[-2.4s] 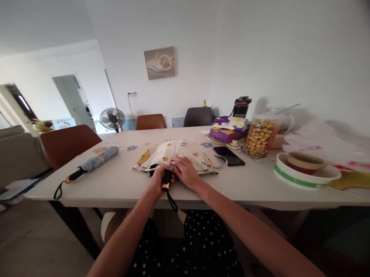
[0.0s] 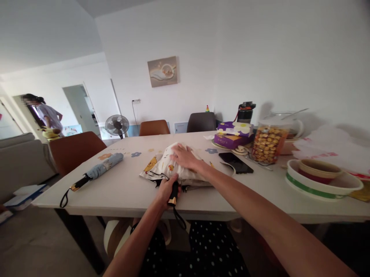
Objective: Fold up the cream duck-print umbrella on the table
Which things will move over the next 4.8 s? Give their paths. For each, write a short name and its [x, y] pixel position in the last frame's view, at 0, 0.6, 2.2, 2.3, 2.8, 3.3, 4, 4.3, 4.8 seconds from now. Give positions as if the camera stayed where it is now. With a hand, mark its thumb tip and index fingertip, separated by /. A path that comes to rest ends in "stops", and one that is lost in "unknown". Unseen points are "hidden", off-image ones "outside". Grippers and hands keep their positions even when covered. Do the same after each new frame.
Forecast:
cream duck-print umbrella: [173, 167] [170, 168] [180, 164] [184, 166] [185, 163] [184, 155] [180, 158] [178, 155] [171, 153]
left hand: [178, 173]/[177, 182] [182, 176]/[180, 185] [175, 174]/[176, 179] [177, 175]/[178, 180] [178, 168]/[182, 173] [185, 156]/[187, 168] [178, 158]/[184, 167] [178, 156]/[180, 164] [173, 155]/[175, 162]
right hand: [173, 151]/[172, 149] [171, 162]/[172, 157] unknown

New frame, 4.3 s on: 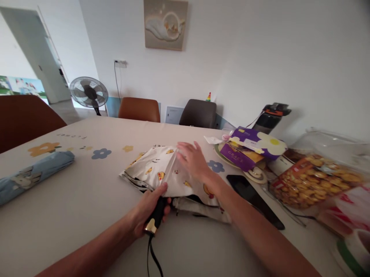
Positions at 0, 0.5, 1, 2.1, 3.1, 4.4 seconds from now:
cream duck-print umbrella: [168, 177] [157, 168] [160, 170] [154, 172] [160, 175] [164, 172]
left hand: [167, 181]/[170, 200] [158, 176]/[161, 190] [159, 176]/[163, 194] [164, 177]/[165, 196] [170, 188]/[169, 207] [161, 181]/[165, 196]
right hand: [178, 154]/[176, 149] [189, 162]/[197, 171] [192, 143]/[192, 143] unknown

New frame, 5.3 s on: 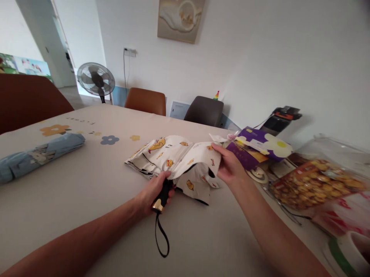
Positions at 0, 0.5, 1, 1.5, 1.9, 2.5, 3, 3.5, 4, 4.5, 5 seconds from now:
cream duck-print umbrella: [175, 164] [167, 165] [168, 167] [171, 165] [174, 164] [174, 163] [175, 163] [169, 154] [177, 159] [179, 158] [189, 167]
left hand: [171, 171]/[173, 185] [172, 169]/[176, 187] [175, 174]/[176, 191] [174, 171]/[176, 189] [172, 170]/[174, 187] [169, 169]/[173, 185] [168, 168]/[172, 183] [162, 161]/[165, 174] [167, 166]/[171, 181] [172, 169]/[175, 188] [178, 176]/[176, 202]
right hand: [210, 144]/[209, 143] [179, 135]/[180, 134] [161, 123]/[163, 120] [194, 127]/[195, 125] [203, 154]/[204, 160] [206, 150]/[208, 153] [212, 149]/[214, 147] [195, 157]/[193, 157] [207, 148]/[203, 149] [215, 141]/[216, 140] [210, 143]/[205, 141]

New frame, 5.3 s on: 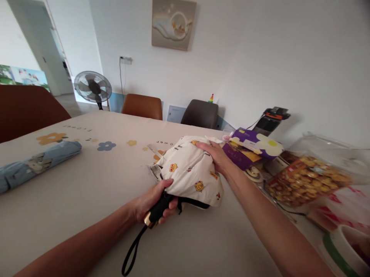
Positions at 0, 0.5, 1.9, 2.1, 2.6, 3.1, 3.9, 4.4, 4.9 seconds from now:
cream duck-print umbrella: [185, 172] [187, 173] [170, 161] [164, 162] [163, 161] [168, 154] [171, 165] [171, 166] [173, 163]
left hand: [173, 178]/[172, 205] [179, 182]/[177, 195] [165, 174]/[168, 182] [165, 175]/[169, 182] [162, 167]/[171, 186] [171, 170]/[167, 186] [165, 172]/[165, 181] [163, 173]/[164, 183] [163, 173]/[166, 181]
right hand: [197, 144]/[194, 143] [190, 145]/[190, 145] [185, 132]/[184, 132] [171, 129]/[171, 130] [169, 130]/[169, 132] [148, 128]/[152, 131] [214, 135]/[216, 134] [199, 156]/[204, 161] [202, 150]/[206, 155]

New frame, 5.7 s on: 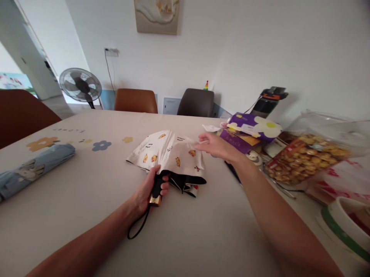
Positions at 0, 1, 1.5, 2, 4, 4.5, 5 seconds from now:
cream duck-print umbrella: [166, 157] [165, 157] [167, 157] [163, 156] [167, 147] [167, 151] [167, 152]
left hand: [161, 166]/[165, 173] [162, 166]/[164, 176] [162, 166]/[163, 174] [158, 165]/[164, 174] [159, 163]/[167, 168] [163, 165]/[171, 175] [164, 168]/[171, 178]
right hand: [194, 147]/[197, 140] [204, 170]/[196, 163] [205, 151]/[195, 153] unknown

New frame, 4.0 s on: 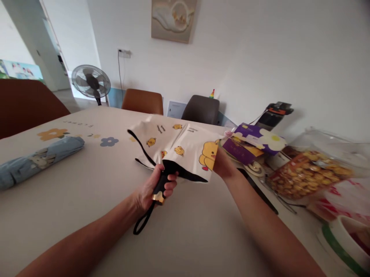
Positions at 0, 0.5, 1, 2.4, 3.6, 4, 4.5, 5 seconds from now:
cream duck-print umbrella: [175, 149] [175, 153] [175, 154] [177, 159] [179, 162] [179, 162] [182, 163] [172, 155]
left hand: [166, 164]/[175, 170] [171, 167]/[178, 176] [172, 169]/[177, 179] [188, 193]/[180, 193] [187, 190]/[177, 191] [189, 181]/[181, 189] [178, 173]/[177, 187] [166, 163]/[173, 172]
right hand: [207, 140]/[199, 143] [196, 151]/[193, 156] [194, 157]/[189, 158] [187, 153]/[184, 149] [182, 161]/[189, 169] [179, 158]/[178, 161] [207, 142]/[208, 138] [198, 146]/[201, 154]

